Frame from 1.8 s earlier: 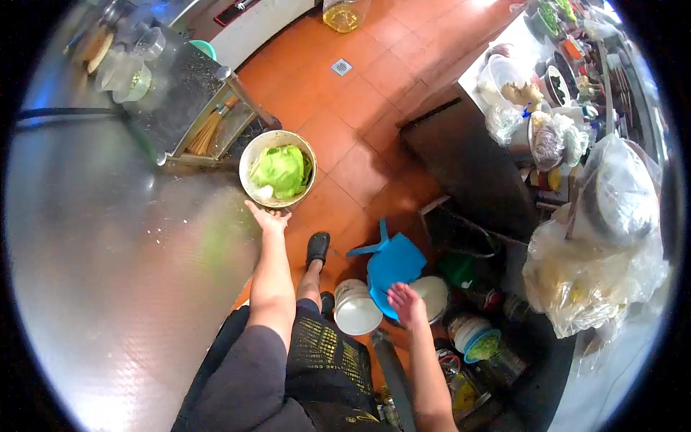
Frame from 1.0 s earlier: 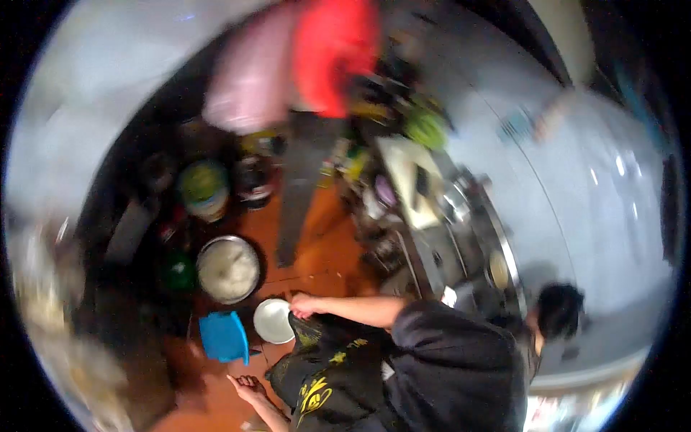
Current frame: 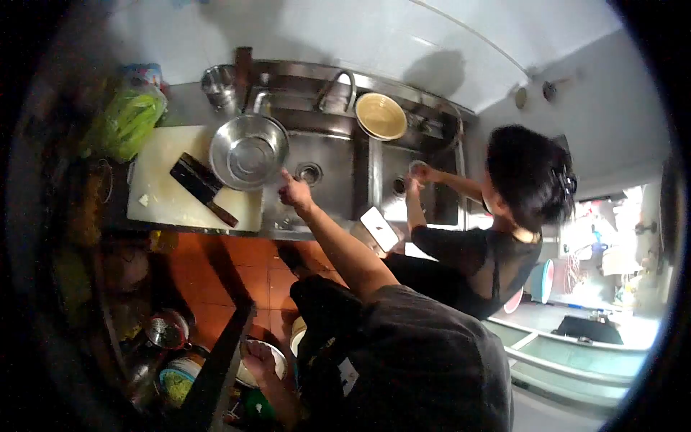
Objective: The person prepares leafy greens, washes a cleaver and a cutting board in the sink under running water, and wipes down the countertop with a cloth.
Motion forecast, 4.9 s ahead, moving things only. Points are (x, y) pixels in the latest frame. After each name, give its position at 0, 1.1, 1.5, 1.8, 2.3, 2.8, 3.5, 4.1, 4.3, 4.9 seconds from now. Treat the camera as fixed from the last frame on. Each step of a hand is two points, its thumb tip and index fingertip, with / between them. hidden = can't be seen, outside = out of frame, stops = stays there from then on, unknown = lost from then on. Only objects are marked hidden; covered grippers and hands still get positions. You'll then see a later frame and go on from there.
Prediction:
stainless steel basin: (248, 151) (230, 128) (51, 191) (52, 202) hidden hidden hidden hidden hidden hidden
small pale vegetable scrap: (144, 200) (144, 200) (144, 200) (144, 200) (144, 200) (144, 200) (176, 242) (229, 295) (279, 339) hidden
left hand: (240, 341)/(249, 353) (129, 302)/(133, 307) (110, 311)/(113, 306) (94, 308)/(97, 309) (81, 287)/(80, 298) (161, 214)/(149, 227) (143, 226)/(139, 218) (219, 304)/(229, 299) (231, 296)/(236, 293) (243, 288)/(239, 275)
right hand: (285, 168)/(283, 177) (212, 170)/(213, 169) (47, 179)/(51, 179) (37, 203)/(39, 199) (89, 256)/(93, 250) (282, 214)/(289, 212) (239, 242)/(244, 237) (245, 290)/(233, 287) (295, 338)/(288, 335) (369, 431)/(364, 421)

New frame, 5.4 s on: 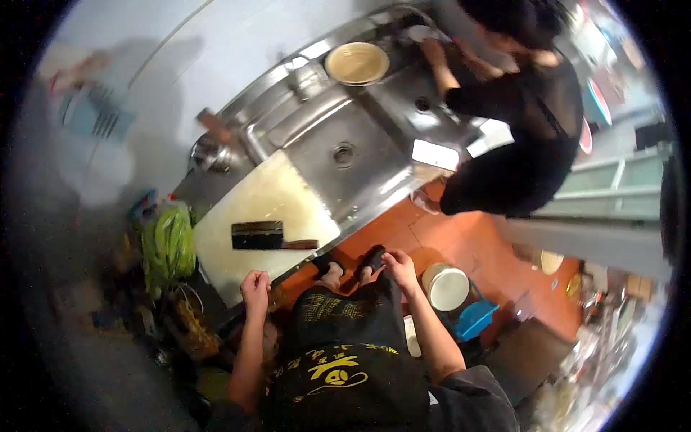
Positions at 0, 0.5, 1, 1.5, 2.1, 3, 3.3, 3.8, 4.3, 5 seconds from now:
cleaver with wooden handle: (262, 235) (260, 235) (321, 160) (333, 129) (345, 135) (318, 123) (316, 129) (316, 129) (329, 119) (322, 125)
left hand: (263, 272)/(264, 280) (213, 280)/(217, 286) (250, 159)/(252, 168) (305, 95)/(298, 110) (340, 100)/(337, 101) (299, 130)/(298, 131) (297, 131)/(296, 133) (332, 101)/(335, 101) (301, 107)/(300, 109) (283, 134)/(286, 136)
right hand: (388, 254)/(385, 254) (292, 248)/(290, 238) (329, 198)/(340, 193) (343, 152)/(351, 150) (349, 152)/(357, 150) (329, 136)/(334, 135) (328, 141)/(331, 140) (333, 146)/(338, 144) (344, 137)/(347, 127) (345, 123)/(338, 128)

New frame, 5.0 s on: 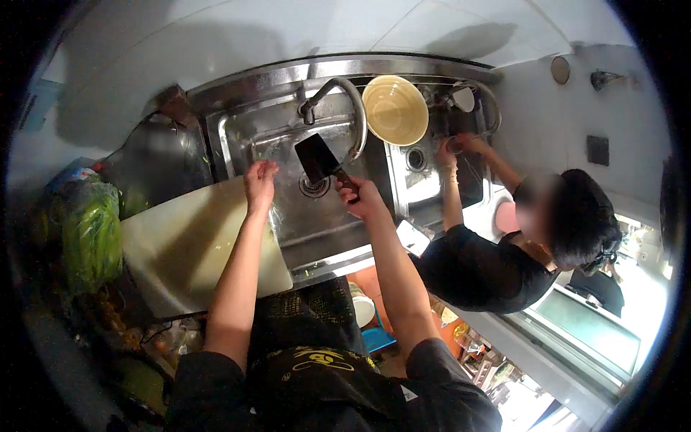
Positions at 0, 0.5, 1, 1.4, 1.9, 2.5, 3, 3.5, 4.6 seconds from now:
cleaver with wooden handle: (320, 160) (340, 176) (350, 199) (430, 198) (523, 64) (456, 68) (455, 69) (459, 66) (453, 72)
white plastic cutting board: (201, 248) (201, 248) (201, 248) (201, 248) (201, 248) (201, 248) (201, 248) (201, 248) (215, 243)
left hand: (272, 162)/(273, 164) (317, 159)/(318, 160) (312, 122)/(303, 129) (312, 125)/(304, 119) (294, 190)/(289, 187) (265, 227)/(263, 228) (270, 225)/(267, 226) (267, 229)/(265, 226) (149, 279)/(146, 275)
right hand: (349, 177)/(338, 177) (370, 202)/(360, 202) (375, 232)/(371, 211) (499, 238)/(500, 222) (566, 58)/(562, 70) (482, 52)/(484, 64) (480, 51)/(482, 62) (487, 56)/(489, 57) (300, 282)/(299, 273)

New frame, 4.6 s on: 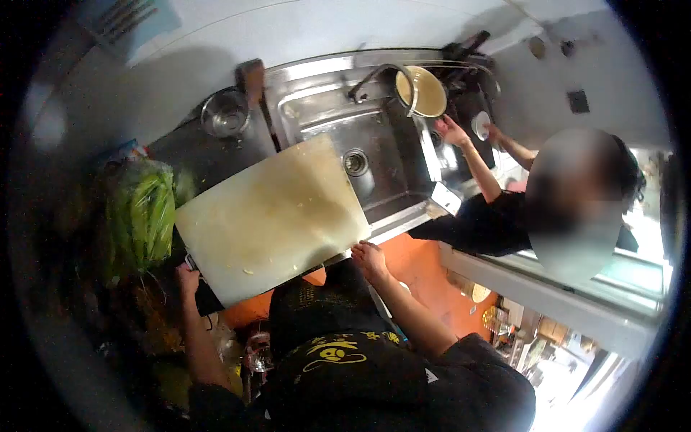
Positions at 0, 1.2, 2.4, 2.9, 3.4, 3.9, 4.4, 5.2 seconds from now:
white plastic cutting board: (274, 220) (341, 177) (351, 164) (335, 156) (345, 147) (359, 148) stops
left hand: (198, 268)/(194, 265) (283, 210)/(282, 208) (295, 189)/(294, 192) (297, 180)/(297, 181) (299, 169)/(300, 170) (301, 161)/(302, 164) stops
right hand: (363, 246)/(360, 239) (347, 106)/(358, 94) (354, 157)/(363, 144) (365, 164)/(372, 156) (394, 121)/(386, 123) (336, 149)/(339, 131) (338, 162)/(351, 139) (355, 128)/(370, 120)

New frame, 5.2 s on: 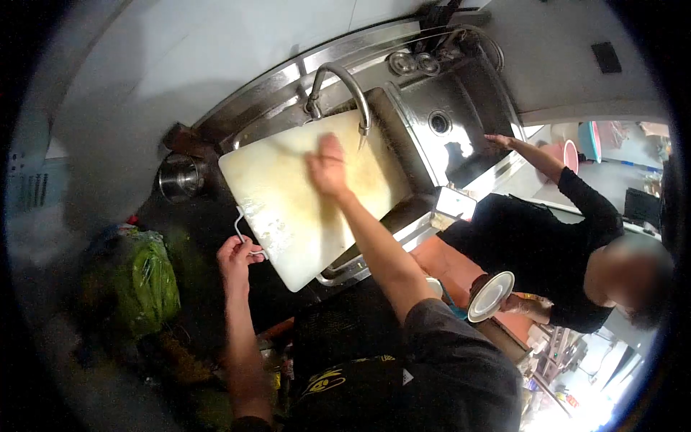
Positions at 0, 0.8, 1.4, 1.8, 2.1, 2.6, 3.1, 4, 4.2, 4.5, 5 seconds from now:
left hand: (248, 238)/(250, 241) (238, 242)/(247, 243) (237, 240)/(246, 239) (236, 239)/(246, 239) (240, 242)/(247, 242) (252, 254)/(255, 255) (254, 254)/(256, 258) (274, 212)/(273, 210) (319, 165)/(323, 166) (348, 132)/(360, 132) (277, 180)/(278, 173)
right hand: (312, 160)/(329, 140) (262, 231)/(253, 204) (332, 208)/(346, 189) (318, 212)/(331, 187) (352, 142)/(361, 139) (333, 151)/(345, 136) (246, 159)/(243, 138) (363, 134)/(352, 135) (371, 131)/(357, 130) (361, 128)/(345, 134) (329, 154)/(331, 136)

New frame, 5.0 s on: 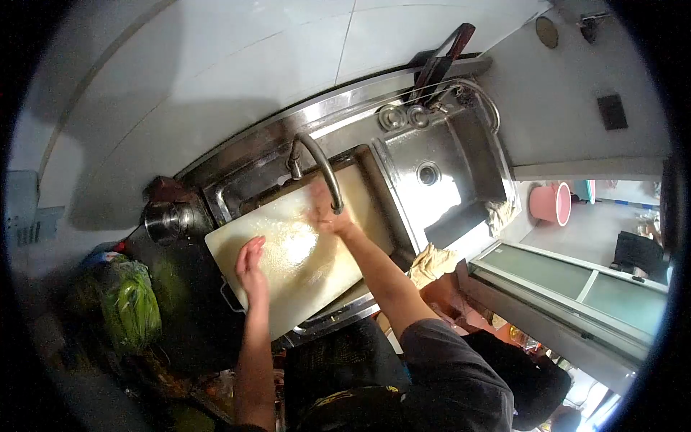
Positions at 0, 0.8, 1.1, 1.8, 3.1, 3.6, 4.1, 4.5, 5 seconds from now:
white plastic cutting board: (294, 248) (294, 248) (294, 248) (305, 244) (171, 130) (224, 97) (263, 79) stops
beige cloth: (432, 265) (432, 265) (432, 265) (432, 265) (432, 265) (432, 265) (434, 257) (335, 314) (156, 359)
left hand: (253, 247)/(255, 238) (359, 196)/(359, 199) (302, 245)/(298, 235) (243, 291)/(248, 273) unknown
right hand: (310, 215)/(313, 195) (368, 186)/(365, 185) (307, 205)/(306, 187) (348, 190)/(351, 187) (391, 281)/(389, 278) unknown

